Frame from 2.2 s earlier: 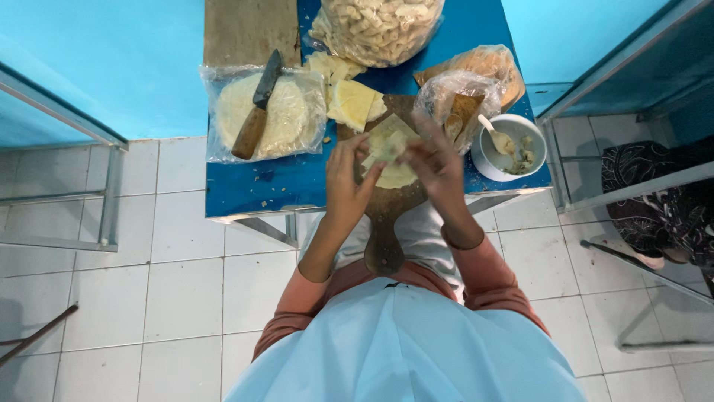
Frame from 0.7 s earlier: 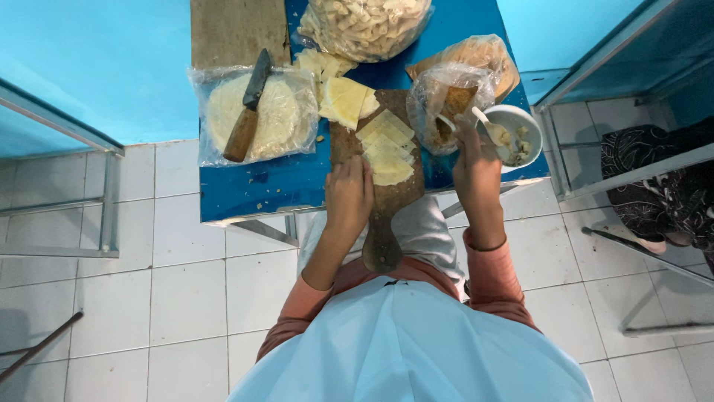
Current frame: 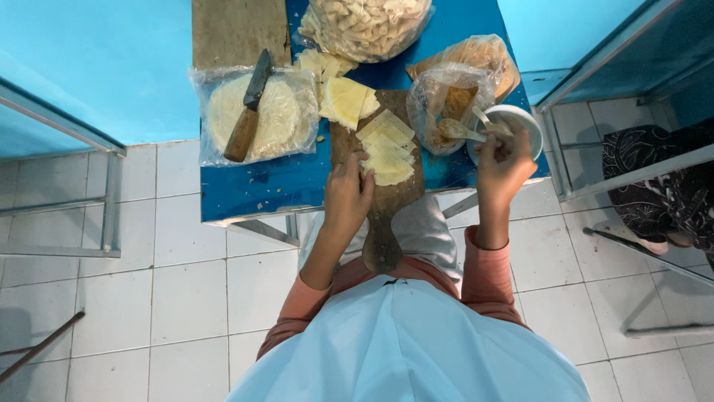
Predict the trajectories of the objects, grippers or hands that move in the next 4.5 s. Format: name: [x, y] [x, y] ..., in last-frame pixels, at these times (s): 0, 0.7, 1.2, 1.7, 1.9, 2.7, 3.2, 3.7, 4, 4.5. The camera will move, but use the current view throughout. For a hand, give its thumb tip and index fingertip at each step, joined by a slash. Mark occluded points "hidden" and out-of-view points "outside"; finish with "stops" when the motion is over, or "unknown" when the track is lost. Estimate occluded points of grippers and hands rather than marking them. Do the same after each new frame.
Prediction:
small translucent plastic spoon: [463, 133] [408, 166] [404, 172] [444, 140] stops
left hand: [372, 173]/[366, 158] [369, 170]/[365, 155] [370, 168]/[366, 153] [378, 175]/[381, 165] [381, 176]/[382, 168] [382, 179]/[383, 170] [383, 187]/[383, 174] [380, 171]/[383, 163] stops
right hand: [494, 136]/[503, 117] [438, 169]/[447, 149] [439, 177]/[442, 172] [460, 154]/[463, 137] [412, 175]/[420, 156] [390, 184]/[399, 167] [395, 181]/[391, 155] [395, 171]/[394, 147] [395, 170]/[391, 159] [394, 162]/[394, 133]

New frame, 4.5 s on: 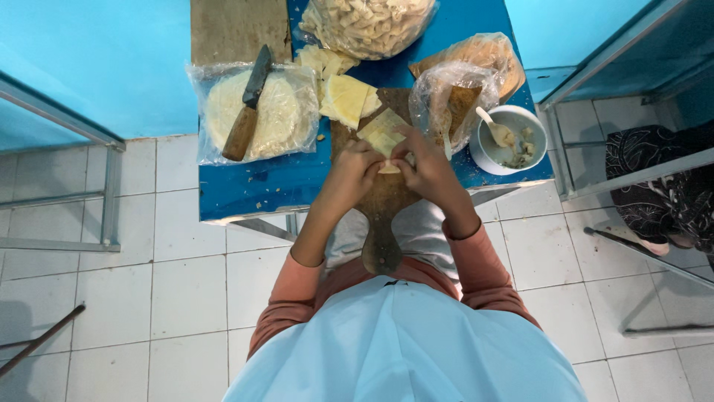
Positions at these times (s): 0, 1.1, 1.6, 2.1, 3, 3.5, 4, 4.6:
small translucent plastic spoon: [446, 140] [446, 140] [446, 140] [446, 140] [451, 132] [462, 134] [437, 149] [407, 161]
thin pale yellow pastry wrapper: [388, 166] [385, 160] [396, 139] hidden hidden hidden hidden hidden
left hand: [381, 165]/[382, 159] [375, 148]/[372, 131] [378, 150]/[358, 119] [364, 159]/[352, 142] [370, 164]/[361, 157] [371, 159]/[364, 149] [375, 160]/[368, 143] [374, 156]/[363, 136]
right hand: [395, 162]/[396, 133] [397, 142]/[403, 112] [398, 137]/[416, 91] unknown

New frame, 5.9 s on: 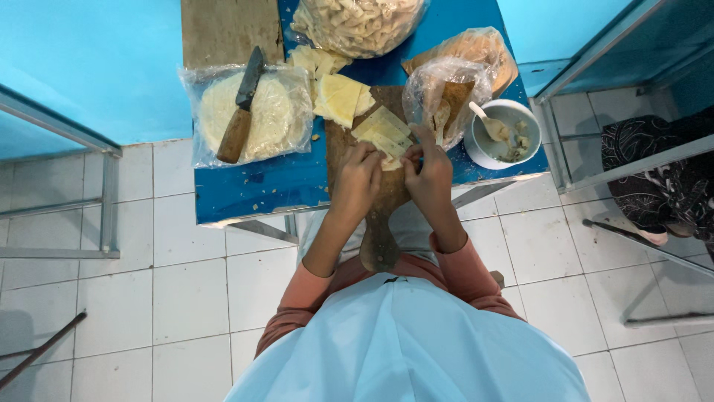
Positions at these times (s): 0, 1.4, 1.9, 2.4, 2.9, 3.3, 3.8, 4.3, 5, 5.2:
thin pale yellow pastry wrapper: [390, 157] [385, 162] [384, 159] [383, 154] [383, 147] stops
left hand: [377, 166]/[383, 156] [378, 168]/[381, 158] [376, 161]/[380, 156] [377, 156]/[378, 151] [374, 148]/[378, 142] stops
right hand: [405, 160]/[414, 126] [394, 172]/[387, 151] [391, 164]/[389, 136] [388, 157]/[385, 134] [391, 147]/[381, 114] [389, 146]/[387, 118] [388, 153]/[388, 126] [386, 150]/[379, 135] [391, 142]/[389, 125] [390, 146]/[383, 120]

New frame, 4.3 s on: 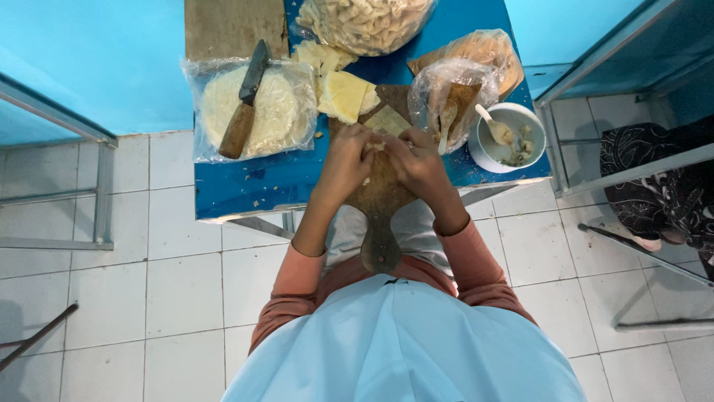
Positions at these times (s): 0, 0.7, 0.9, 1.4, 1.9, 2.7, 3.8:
thin pale yellow pastry wrapper: [378, 145] [384, 144] [383, 145] [385, 136] [380, 134] [385, 153] [388, 165]
right hand: [388, 150]/[383, 134] [394, 142]/[393, 124] [392, 145]/[387, 120] [395, 137]/[393, 106] [394, 136]/[384, 108] [389, 161]/[384, 129] [389, 174]/[391, 160]

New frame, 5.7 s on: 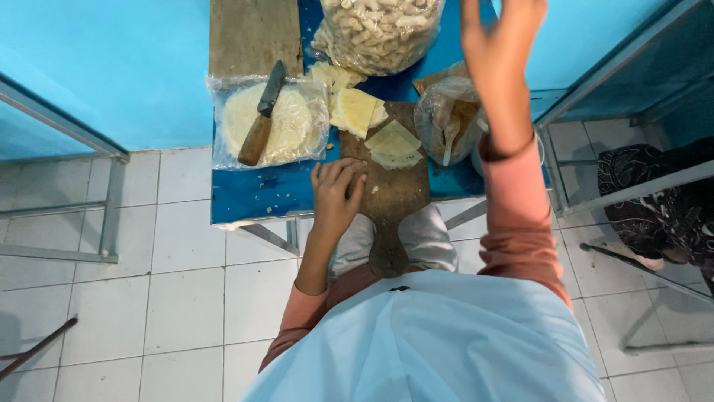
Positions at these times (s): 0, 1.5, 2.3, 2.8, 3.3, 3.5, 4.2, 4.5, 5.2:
small translucent plastic spoon: [448, 144] [453, 122] [468, 144] [448, 155] [419, 158] [417, 158] [424, 158] [460, 146] [460, 146]
left hand: [363, 178]/[365, 165] [406, 251]/[409, 234] [415, 258]/[407, 245] [380, 172]/[370, 154] [380, 159]/[375, 153] [379, 163]/[371, 158] [383, 153]/[379, 154] [389, 158]/[389, 156] [393, 164]/[395, 159]
right hand: [475, 29]/[484, 17] [463, 137]/[463, 108] [489, 147]/[502, 131] [478, 160]/[494, 145] [443, 169]/[455, 156] [442, 169]/[454, 159] [453, 175]/[452, 170] [460, 158]/[470, 135] [413, 159]/[422, 135]

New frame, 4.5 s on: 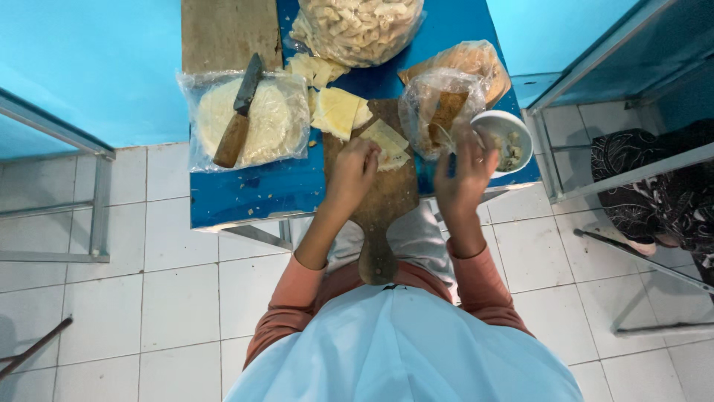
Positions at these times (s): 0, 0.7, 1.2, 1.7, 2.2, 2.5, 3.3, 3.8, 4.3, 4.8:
thin pale yellow pastry wrapper: [390, 156] [386, 160] [386, 160] [385, 153] [385, 149] [385, 150] [383, 146] [381, 141] [373, 144] [384, 153]
left hand: [376, 153]/[376, 151] [379, 160]/[381, 154] [378, 162]/[381, 155] [379, 165]/[382, 154] [376, 152]/[379, 144] [374, 156]/[381, 148] [373, 146]/[377, 142] [367, 150]/[374, 138] [357, 138]/[360, 123] [381, 157]/[366, 129]
right hand: [448, 152]/[457, 129] [401, 154]/[408, 128] [394, 171]/[392, 146] [391, 166]/[390, 138] [394, 152]/[387, 119] [393, 155]/[385, 121] [390, 150]/[387, 112] [391, 147]/[386, 114] [384, 136]/[382, 93] [392, 157]/[398, 109]

